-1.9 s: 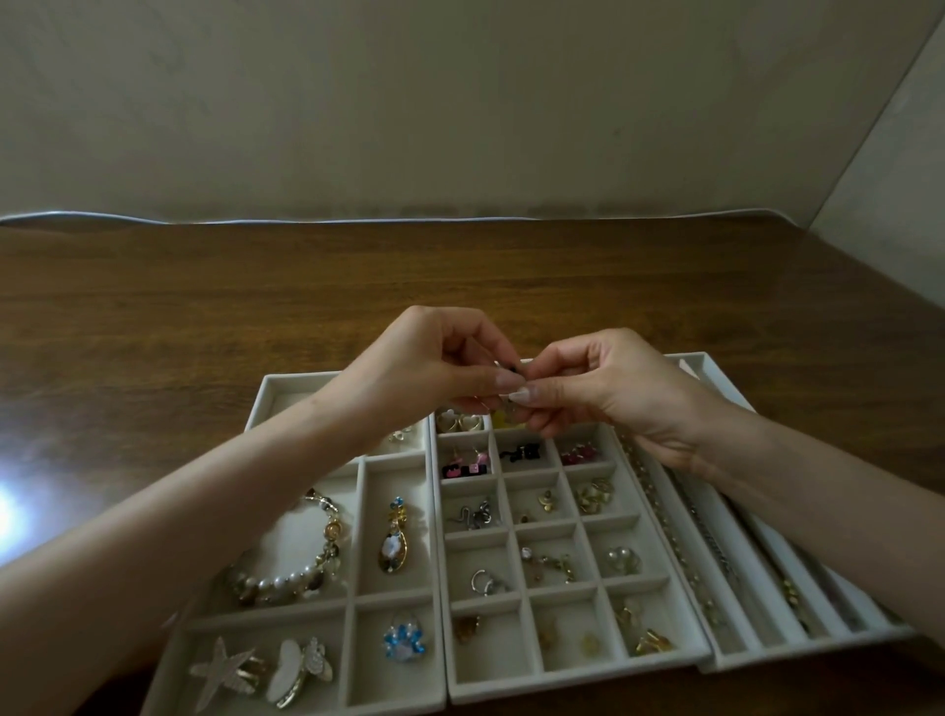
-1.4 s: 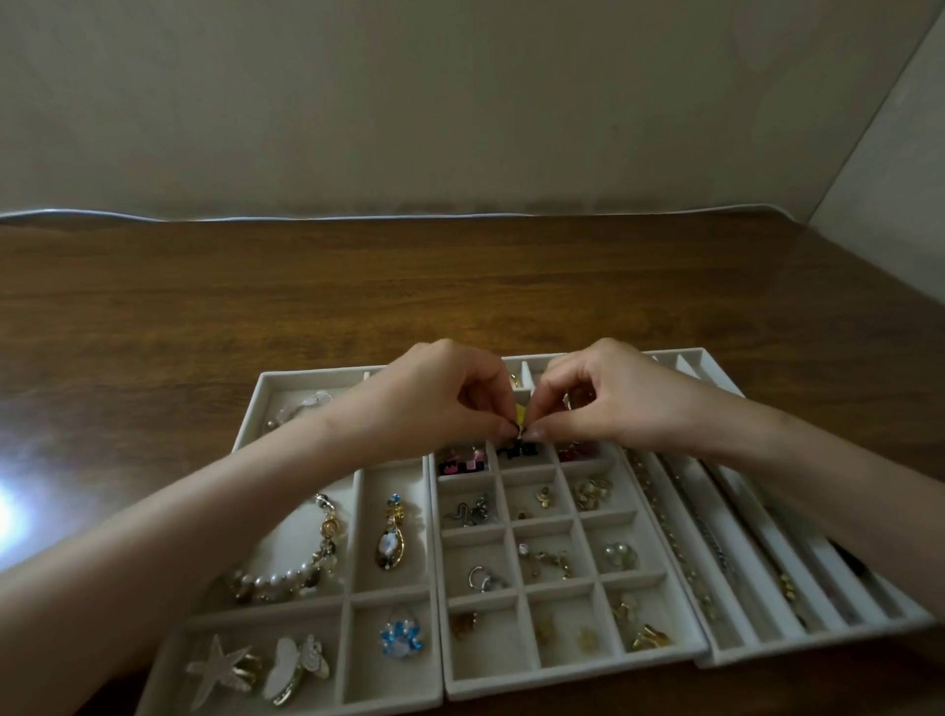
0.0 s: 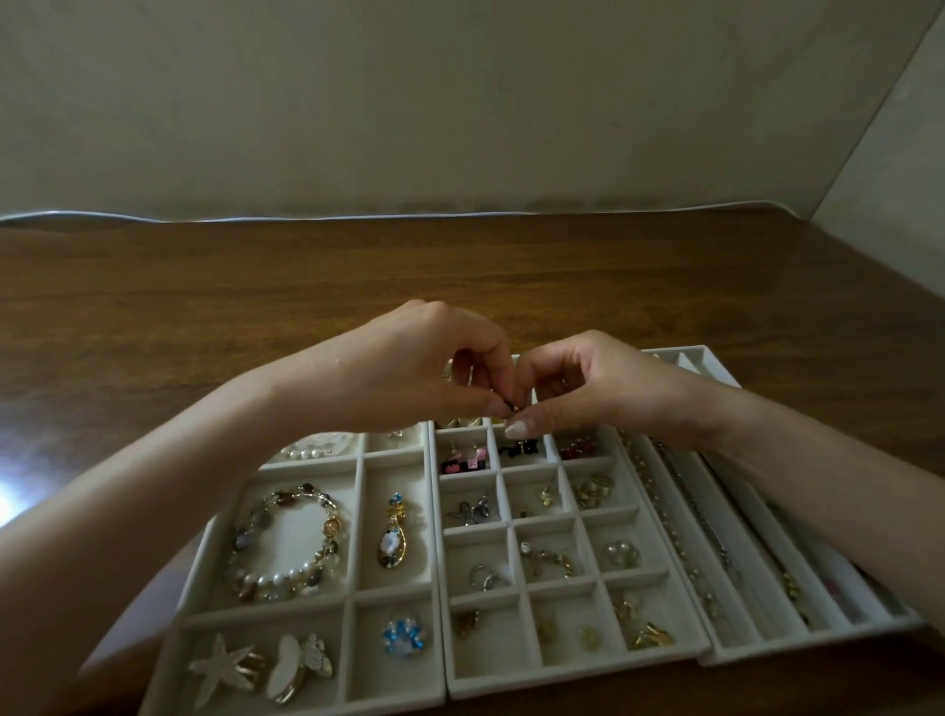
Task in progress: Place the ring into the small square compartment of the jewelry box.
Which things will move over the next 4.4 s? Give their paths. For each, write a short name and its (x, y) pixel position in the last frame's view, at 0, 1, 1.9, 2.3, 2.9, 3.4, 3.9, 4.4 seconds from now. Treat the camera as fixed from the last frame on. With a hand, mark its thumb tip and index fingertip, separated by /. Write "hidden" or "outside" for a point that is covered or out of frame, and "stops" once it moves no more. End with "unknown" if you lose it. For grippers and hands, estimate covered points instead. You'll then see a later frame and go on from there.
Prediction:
black cat-shaped earring: (512, 404) (524, 454) (525, 459) (516, 461) (527, 462) stops
left hand: (511, 410)/(521, 405) (520, 451)/(521, 444) (514, 418)/(517, 425) (513, 417)/(526, 429) (502, 428)/(513, 447) (530, 420)/(537, 431) (587, 449)/(578, 435) (585, 425)/(582, 423)
right hand: (505, 434)/(496, 416) (517, 453)/(521, 453) (556, 416)/(530, 437) (565, 429)/(525, 458) (590, 396)/(549, 423) (572, 445)/(579, 433) (567, 429)/(580, 424) (579, 381)/(588, 381)

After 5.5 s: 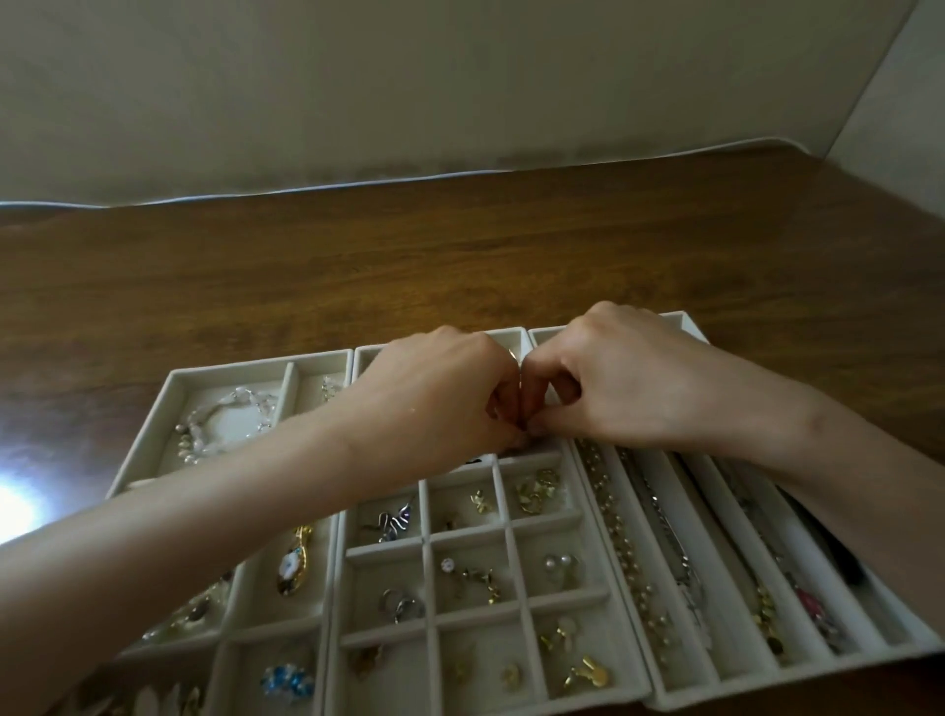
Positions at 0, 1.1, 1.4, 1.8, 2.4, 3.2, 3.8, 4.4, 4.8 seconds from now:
gold pearl wreath earring: (530, 496) (530, 496) (531, 499) (510, 430) (505, 420) (491, 405) (490, 402) (490, 399) (501, 402)
gold pearl wreath earring: (545, 484) (545, 484) (545, 484) (545, 484) (545, 484) (536, 445) (504, 407) (490, 371) (514, 370)
left hand: (539, 427)/(516, 408) (501, 419)/(496, 417) (506, 407)/(492, 412) (512, 473)/(523, 393) (500, 453)/(514, 403) (488, 410)/(503, 393) (519, 432)/(502, 426) (500, 390)/(493, 397) (504, 388)/(517, 397)
right hand: (515, 423)/(512, 424) (513, 493)/(493, 489) (503, 491)/(498, 489) (511, 422)/(507, 414) (505, 427)/(505, 411) (516, 450)/(518, 442) (511, 415)/(497, 392) (502, 378)/(486, 364) (522, 386)/(512, 364)

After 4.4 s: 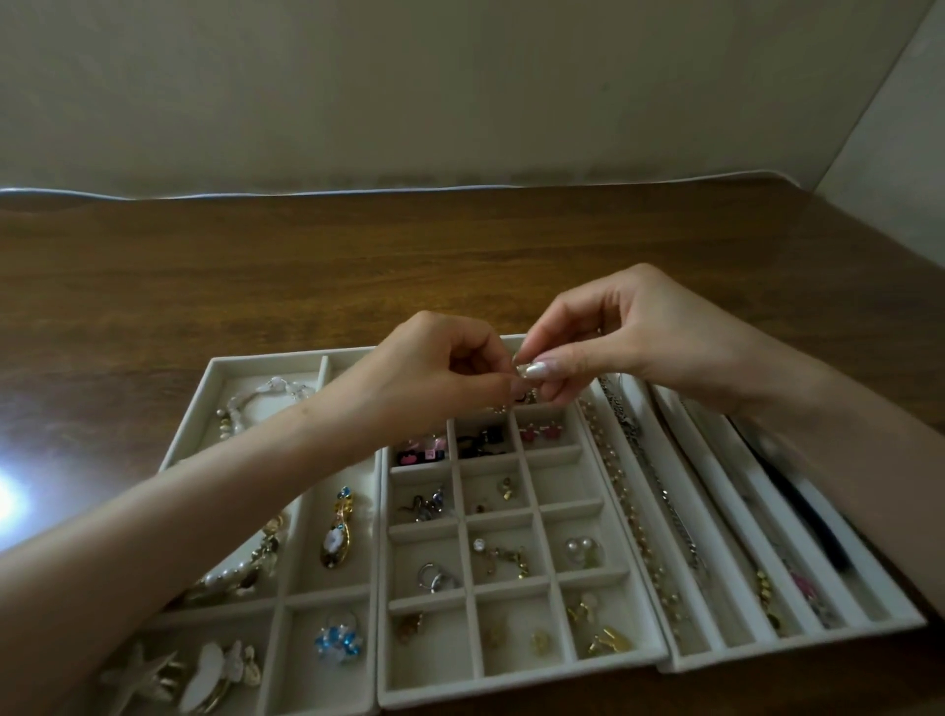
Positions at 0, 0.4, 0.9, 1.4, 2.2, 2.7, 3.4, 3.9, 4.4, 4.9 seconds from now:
gold pearl wreath earring: (517, 396) (529, 399) (507, 423) (506, 419) (514, 423) (519, 428) (552, 455) (557, 477) (561, 490) (556, 491)
gold pearl wreath earring: (521, 369) (545, 370) (568, 455) (568, 489) stops
left hand: (530, 387)/(523, 393) (535, 385)/(546, 394) (535, 405)/(538, 417) (533, 402)/(537, 409) (522, 416)/(538, 406) (533, 410)/(543, 406) (555, 460)/(568, 446) (560, 480)/(579, 473) (565, 488)/(587, 495) (576, 457)/(583, 469)
right hand: (535, 375)/(518, 363) (556, 383)/(544, 364) (561, 455)/(557, 452) (552, 490)/(552, 486) (551, 469)/(534, 474) (537, 476)/(537, 467) (586, 353)/(585, 356) (593, 328)/(592, 330) stops

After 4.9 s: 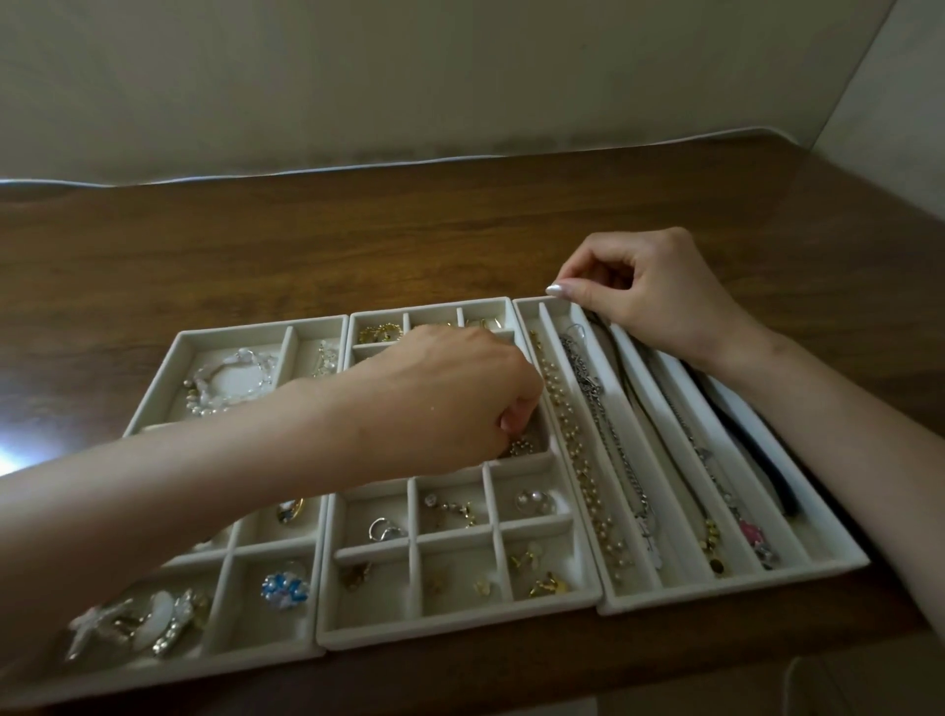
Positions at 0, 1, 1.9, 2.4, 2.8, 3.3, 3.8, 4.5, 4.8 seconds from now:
small gold stud earring: (452, 448) (452, 448) (452, 448) (450, 453) (435, 390) (426, 388) (433, 396) (438, 426) (442, 451)
left hand: (528, 414)/(535, 427) (475, 449)/(475, 432) (421, 414)/(426, 405) (413, 394)/(412, 391) (438, 423)/(437, 410) (436, 405)/(431, 421) (429, 411)/(442, 413) (411, 363)/(420, 368) (405, 351)/(413, 356)
right hand: (554, 287)/(553, 288) (531, 314)/(532, 316) (463, 436)/(456, 434) (454, 445)/(445, 438) (436, 377)/(431, 382) (437, 387)/(419, 374) (439, 396)/(428, 379) (438, 430)/(428, 421) (425, 452)/(424, 437)

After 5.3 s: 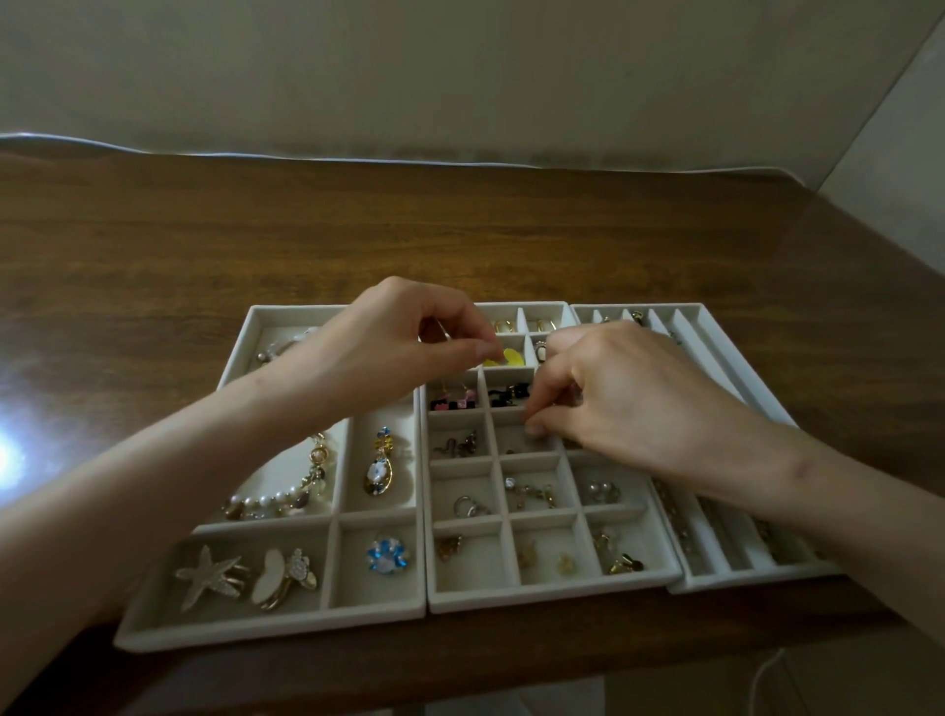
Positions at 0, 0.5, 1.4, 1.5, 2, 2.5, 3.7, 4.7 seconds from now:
small gold stud earring: hidden hidden (523, 387) (523, 391) (519, 388) (514, 374) (514, 365) (514, 437)
left hand: (505, 346)/(509, 354) (503, 348)/(511, 355) (534, 400)/(514, 392) (535, 404)/(510, 395) (530, 408)/(506, 395) (528, 392)/(492, 390) (530, 353)/(510, 382) (493, 309)/(493, 351)
right hand: (510, 422)/(512, 419) (518, 431)/(513, 431) (513, 385)/(513, 383) (511, 386)/(513, 384) (521, 392)/(498, 396) (511, 380)/(499, 377) (527, 374)/(510, 364) (503, 433)/(507, 421)

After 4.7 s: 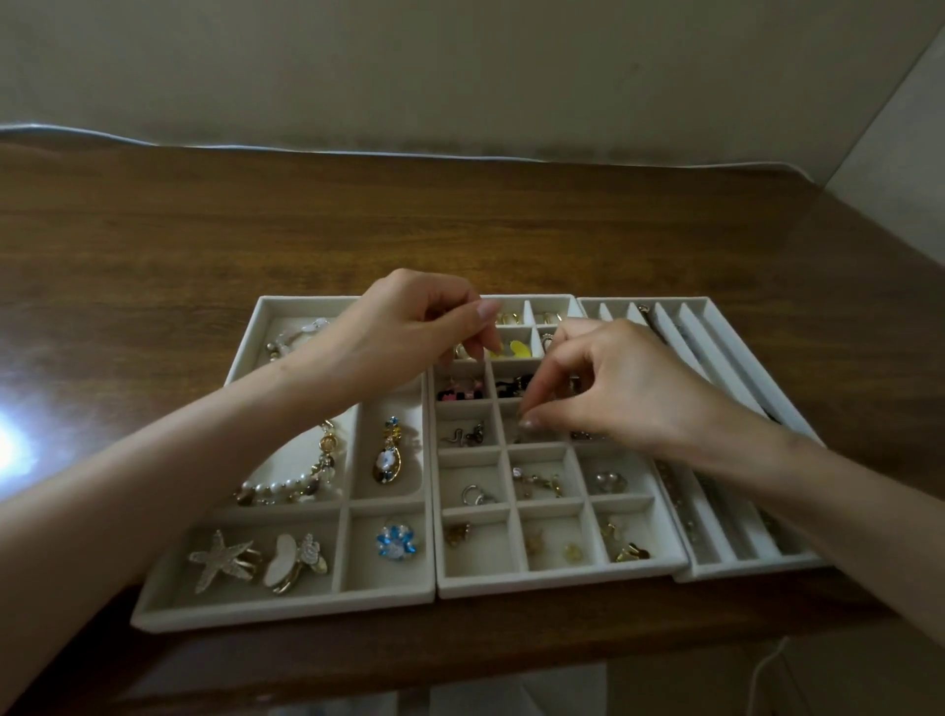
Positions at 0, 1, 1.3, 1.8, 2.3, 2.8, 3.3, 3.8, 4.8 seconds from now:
small gold stud earring: (521, 427) (541, 428) stops
small gold stud earring: (517, 439) (517, 439) (515, 436) (512, 432) (506, 386) (515, 348) (515, 334) (513, 323) (517, 347)
left hand: (502, 300)/(501, 342) (505, 304)/(502, 349) (507, 308)/(498, 351) (509, 308)/(501, 351) (508, 311)/(504, 344) (530, 364)/(512, 354) (527, 346)/(501, 336) (529, 338)/(515, 312) (497, 337)/(532, 333)
right hand: (510, 424)/(514, 411) (529, 402)/(527, 405) (502, 435)/(493, 427) (500, 421)/(491, 421) (503, 391)/(503, 392) (511, 347)/(509, 352) (519, 355)/(508, 346) (516, 348)/(508, 342) (523, 365)/(509, 361)

